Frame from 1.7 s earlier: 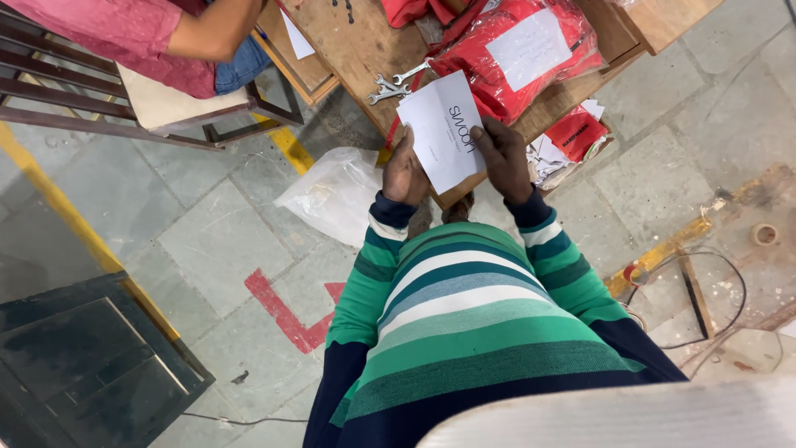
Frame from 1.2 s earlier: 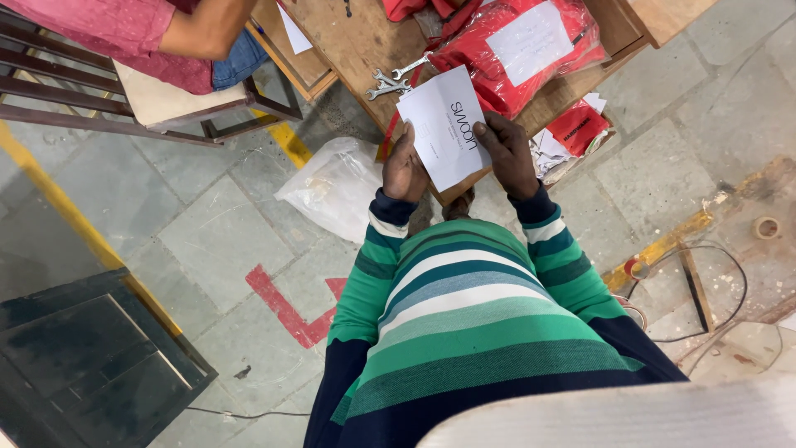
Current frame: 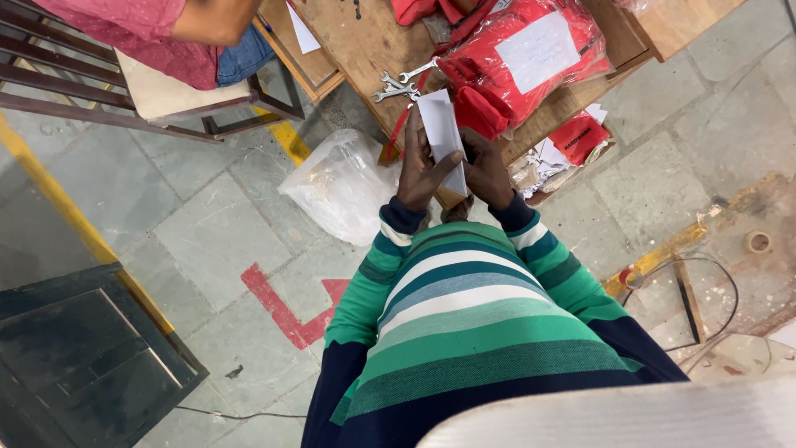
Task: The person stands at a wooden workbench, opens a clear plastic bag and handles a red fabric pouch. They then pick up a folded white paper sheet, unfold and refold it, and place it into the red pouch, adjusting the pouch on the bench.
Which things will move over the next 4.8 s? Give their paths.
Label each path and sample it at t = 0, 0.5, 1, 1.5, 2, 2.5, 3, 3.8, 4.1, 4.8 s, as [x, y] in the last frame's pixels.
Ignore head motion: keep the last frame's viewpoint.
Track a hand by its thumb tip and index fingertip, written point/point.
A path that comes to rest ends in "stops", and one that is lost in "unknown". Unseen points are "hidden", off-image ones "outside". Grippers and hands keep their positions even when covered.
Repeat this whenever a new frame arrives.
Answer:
white folded paper sheet with printed text: [435, 134] [426, 133] [428, 138] [412, 147] [405, 147] [401, 147] [406, 143] [411, 139] [418, 137] [438, 131]
white SWOON instruction sheet with diagrams: [444, 137] [436, 137] [436, 140] [452, 133] [474, 114] [466, 116] [466, 115] [440, 107] [453, 160] [471, 108]
left hand: [458, 155]/[415, 103] [447, 150]/[413, 103] [437, 150]/[411, 110] [410, 161]/[408, 142] [393, 148]/[412, 126] [404, 145]/[410, 127] [423, 148]/[411, 136] [428, 150]/[418, 139] [436, 147]/[421, 128] [432, 144]/[410, 145]
right hand: [447, 160]/[443, 142] [450, 149]/[454, 123] [452, 156]/[447, 154] [474, 137]/[468, 142] [496, 121]/[488, 125] [488, 123]/[481, 125] [487, 121]/[480, 125] [454, 154]/[453, 146] [456, 154]/[459, 155] [469, 145]/[484, 141]

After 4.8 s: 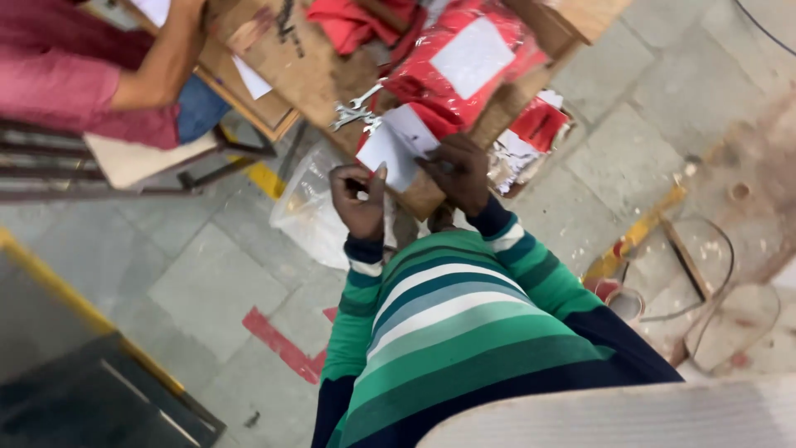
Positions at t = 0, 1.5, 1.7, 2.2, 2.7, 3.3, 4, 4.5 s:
white folded paper sheet with printed text: [387, 157] [367, 151] [373, 161] [386, 152] [386, 182] [348, 166] stops
white SWOON instruction sheet with diagrams: [413, 131] [404, 163] [408, 166] [405, 153] [402, 139] [388, 150] stops
left hand: [385, 170]/[364, 175] [379, 170]/[388, 169] [379, 171]/[386, 175] [330, 176]/[342, 182] [348, 184]/[334, 170] [396, 174]/[387, 164] [384, 175]/[386, 159] [386, 174]/[387, 163]
right hand: [419, 165]/[431, 159] [397, 191]/[395, 161] [408, 180]/[408, 167] [446, 139]/[449, 142] [420, 156]/[428, 153] [406, 172]/[411, 166] [400, 185]/[403, 173] [400, 188]/[402, 174]

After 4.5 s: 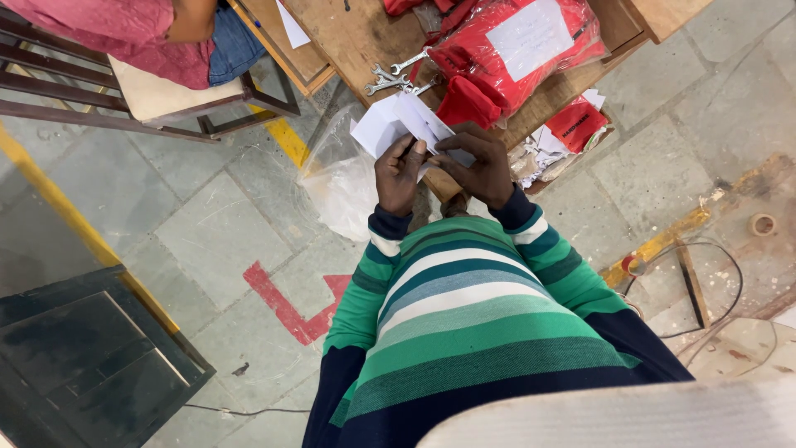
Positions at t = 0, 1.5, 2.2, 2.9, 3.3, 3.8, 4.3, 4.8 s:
white folded paper sheet with printed text: [386, 127] [413, 166] [362, 145] [397, 62] [422, 4] stops
white SWOON instruction sheet with diagrams: [427, 123] [466, 149] [398, 142] [440, 50] outside [393, 145] [392, 154] [401, 159]
left hand: [421, 145]/[424, 134] [381, 142]/[384, 141] [396, 156]/[397, 166] [370, 191]/[373, 184] [380, 189]/[382, 183] [396, 156]/[395, 141] [395, 166]/[393, 152] [404, 183]/[397, 146]
right hand: [435, 162]/[440, 147] [474, 125]/[480, 118] [421, 174]/[425, 160] unknown

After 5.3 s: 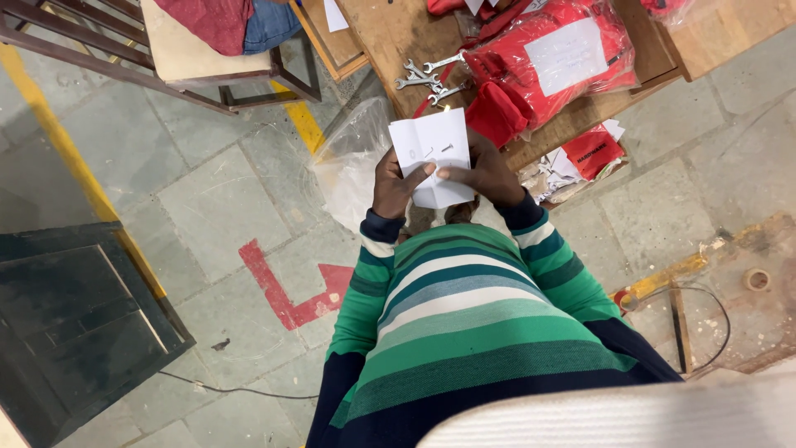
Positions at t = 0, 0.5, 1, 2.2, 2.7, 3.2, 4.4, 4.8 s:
white SWOON instruction sheet with diagrams: [433, 157] [432, 162] [431, 154] [429, 162] [428, 163] [429, 153] [418, 147] [423, 154]
left hand: [431, 167]/[425, 145] [426, 163]/[427, 159] [419, 156]/[421, 152] [413, 175]/[418, 157] [427, 177]/[420, 149] [442, 179]/[418, 168] [378, 162]/[385, 153] [371, 167]/[375, 155]
right hand: [444, 170]/[443, 142] [436, 174]/[438, 141] [437, 169]/[437, 138] [435, 176]/[433, 137] [423, 177]/[445, 128] [444, 157]/[433, 153] [469, 147]/[480, 152] [484, 125]/[493, 134]

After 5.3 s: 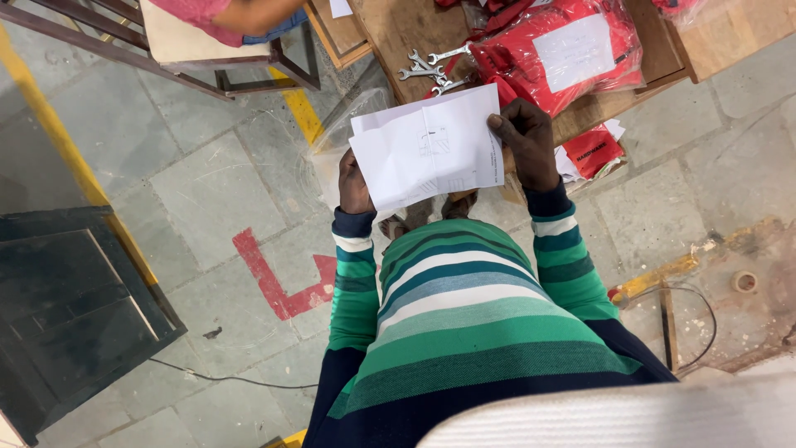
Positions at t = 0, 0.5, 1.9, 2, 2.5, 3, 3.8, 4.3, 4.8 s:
white SWOON instruction sheet with diagrams: [429, 147] [424, 157] [392, 143] [398, 148] [434, 134] [450, 97] [442, 106] stops
left hand: [383, 165]/[378, 147] [371, 154]/[382, 142] [307, 145]/[315, 127] [317, 146]/[322, 129] [357, 162]/[363, 144] [377, 155]/[367, 151] [367, 153]/[357, 154] stops
right hand: [491, 118]/[500, 128] [481, 142]/[486, 92] [498, 159]/[499, 155] [498, 160]/[503, 153] [512, 97]/[528, 97] [557, 80]/[564, 94] [554, 86]/[562, 100] [546, 95]/[553, 107] [543, 97]/[551, 110]

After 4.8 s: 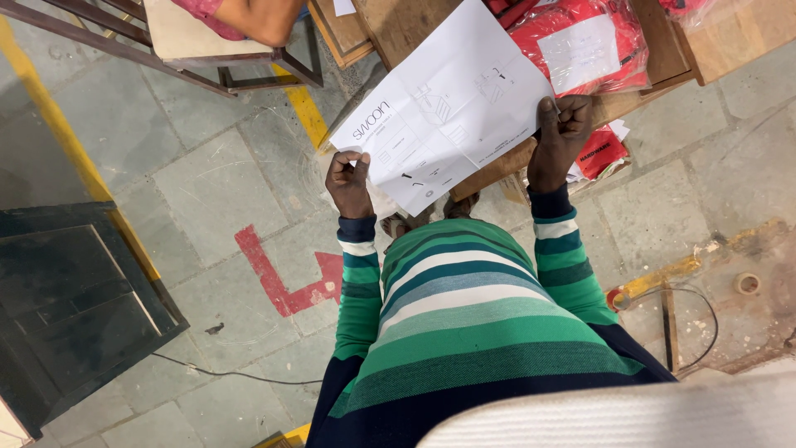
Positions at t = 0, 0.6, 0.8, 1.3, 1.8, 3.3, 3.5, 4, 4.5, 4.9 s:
white SWOON instruction sheet with diagrams: [443, 109] [443, 110] [444, 111] [443, 110] [443, 111] [394, 157] [403, 161] [474, 51] hidden hidden
left hand: [368, 156]/[359, 157] [369, 157]/[360, 158] [369, 157]/[360, 158] [369, 157]/[360, 158] [369, 157]/[360, 158] [369, 165]/[364, 164] [371, 168]/[368, 166] [354, 169]/[338, 157] [361, 175]/[349, 165] [428, 163]/[429, 156]
right hand: [548, 98]/[557, 111] [549, 99]/[557, 111] [549, 100]/[557, 112] [551, 100]/[559, 112] [549, 103]/[557, 115] [436, 156]/[422, 143] [431, 160]/[425, 146] [497, 54]/[500, 28] unknown

